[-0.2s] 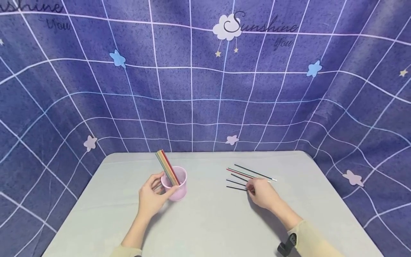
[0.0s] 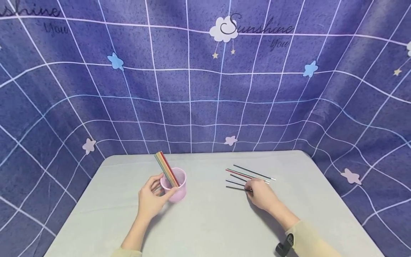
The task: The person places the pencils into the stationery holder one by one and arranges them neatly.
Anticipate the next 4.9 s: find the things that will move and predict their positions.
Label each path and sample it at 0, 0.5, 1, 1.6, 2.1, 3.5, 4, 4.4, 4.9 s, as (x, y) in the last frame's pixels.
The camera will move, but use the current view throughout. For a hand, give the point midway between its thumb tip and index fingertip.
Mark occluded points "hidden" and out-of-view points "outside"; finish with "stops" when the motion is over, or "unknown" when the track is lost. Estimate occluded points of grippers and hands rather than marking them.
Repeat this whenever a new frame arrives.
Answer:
black pencil: (248, 191) (250, 191) (246, 181) (202, 154) (187, 150) (173, 169) stops
right hand: (243, 191) (243, 191) (237, 181) (197, 156) (181, 151) (170, 167) (170, 168) (172, 165) (195, 157)

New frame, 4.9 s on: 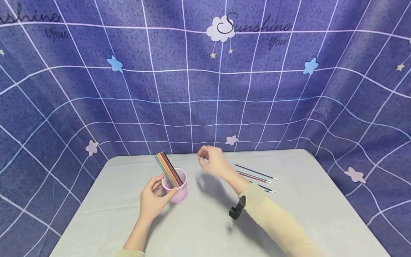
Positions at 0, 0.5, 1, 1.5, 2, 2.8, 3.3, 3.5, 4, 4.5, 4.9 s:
dark blue pencil: (249, 186) (249, 186) (249, 186) (249, 186) (249, 186) (247, 186) (245, 182) (240, 177) (217, 167) (197, 153) (187, 147)
right hand: (195, 157) (214, 159) (229, 167) (241, 169) (246, 178) (243, 186) (241, 180) (235, 176) (214, 166) (196, 156) (185, 151)

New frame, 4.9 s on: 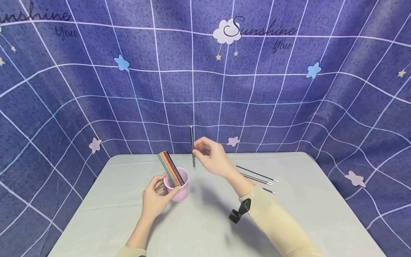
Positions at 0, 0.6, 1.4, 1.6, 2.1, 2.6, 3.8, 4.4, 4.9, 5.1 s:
dark blue pencil: (193, 146) (180, 160) (179, 164) (179, 166) (180, 168) (171, 167) stops
dark blue-green pencil: (265, 190) (265, 190) (265, 190) (265, 190) (265, 190) (265, 190) (265, 190) (265, 190) (241, 184) (241, 187)
right hand: (189, 150) (177, 161) (175, 166) (175, 167) (176, 167) (187, 158) (232, 172) (243, 185) stops

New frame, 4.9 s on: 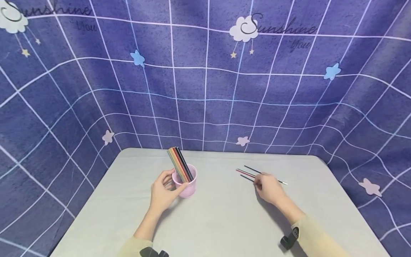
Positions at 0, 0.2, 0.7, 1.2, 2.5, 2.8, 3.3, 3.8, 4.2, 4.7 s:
dark blue-green pencil: (258, 183) (261, 185) (260, 181) (251, 165) (188, 158) (185, 165) (182, 168) stops
right hand: (252, 185) (253, 185) (255, 181) (244, 163) (185, 156) (181, 162) (178, 167) (175, 168) (176, 168) (197, 153)

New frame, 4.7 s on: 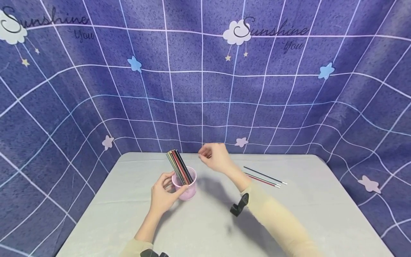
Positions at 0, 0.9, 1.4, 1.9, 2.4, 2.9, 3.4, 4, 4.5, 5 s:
red pencil: (258, 179) (258, 179) (258, 179) (258, 179) (256, 179) (255, 178) (252, 174) (233, 152) (215, 142) (197, 147)
right hand: (195, 155) (237, 155) (247, 163) (250, 173) (254, 180) (254, 180) (251, 177) (233, 157) (212, 148) (193, 153)

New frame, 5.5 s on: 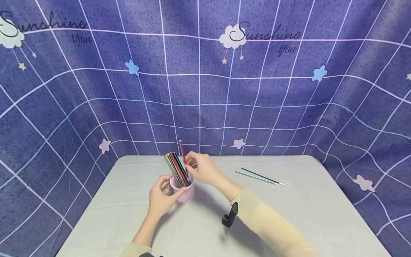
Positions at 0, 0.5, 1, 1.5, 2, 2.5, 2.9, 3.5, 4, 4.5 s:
red pencil: (184, 161) (181, 169) stops
right hand: (181, 164) (178, 171) (177, 174) (177, 174) (177, 174) (187, 161) (198, 153) (223, 154) (240, 157) (249, 164)

